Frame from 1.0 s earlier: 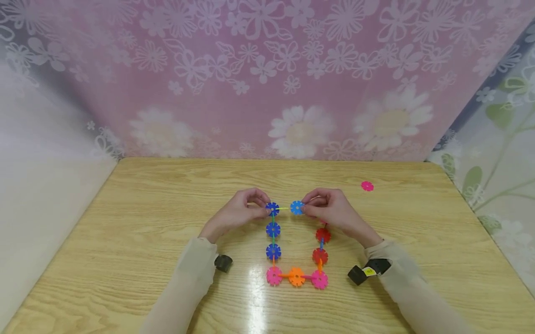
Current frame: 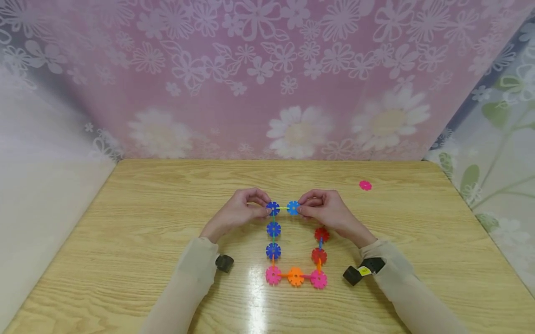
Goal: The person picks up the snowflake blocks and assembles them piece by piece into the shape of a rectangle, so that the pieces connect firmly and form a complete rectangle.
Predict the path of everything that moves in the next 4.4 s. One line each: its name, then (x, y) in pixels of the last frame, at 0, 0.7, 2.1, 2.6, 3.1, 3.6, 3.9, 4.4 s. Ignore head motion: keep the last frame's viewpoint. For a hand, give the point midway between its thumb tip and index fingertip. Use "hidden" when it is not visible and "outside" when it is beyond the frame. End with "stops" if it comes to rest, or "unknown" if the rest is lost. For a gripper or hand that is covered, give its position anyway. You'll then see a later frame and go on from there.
pink snowflake block: (365, 186) (365, 186) (365, 186) (366, 185) (365, 186) (366, 189) (357, 193) (335, 201)
left hand: (276, 207) (279, 207) (283, 208) (295, 213) stops
right hand: (304, 206) (304, 206) (364, 188) (373, 187) (369, 186) (370, 189) (364, 193) (344, 203)

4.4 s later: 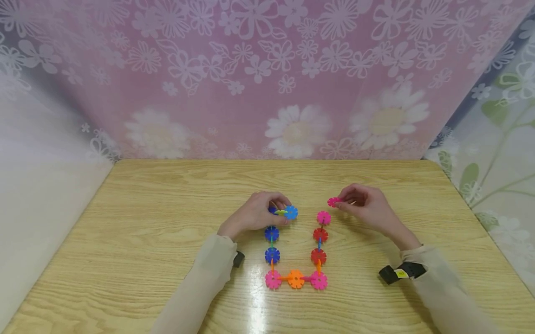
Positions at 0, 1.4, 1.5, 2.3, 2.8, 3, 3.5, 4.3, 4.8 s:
pink snowflake block: (334, 201) (306, 208) (306, 208) (305, 208) (304, 208) (303, 209) (301, 209) (304, 212) (306, 211)
right hand: (343, 202) (316, 210) (315, 210) (313, 210) (311, 211) (311, 211) (333, 209) (327, 209) (327, 208)

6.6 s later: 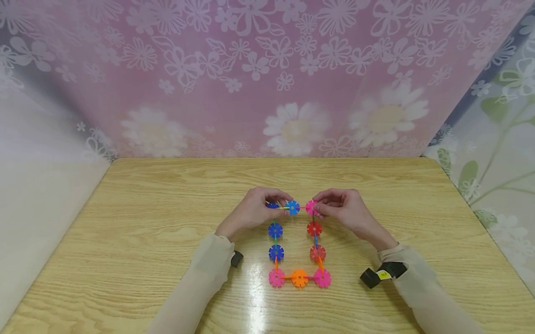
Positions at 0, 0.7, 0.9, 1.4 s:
multicolored snowflake block frame: (297, 245) (310, 242) (312, 243) (313, 239)
light blue snowflake block: (293, 208) (318, 210) (321, 211) (327, 213)
pink snowflake block: (303, 208) (327, 213) (331, 214) (338, 217)
left hand: (297, 208) (282, 249) (285, 250) (285, 240)
right hand: (320, 205) (343, 211) (347, 212) (353, 217)

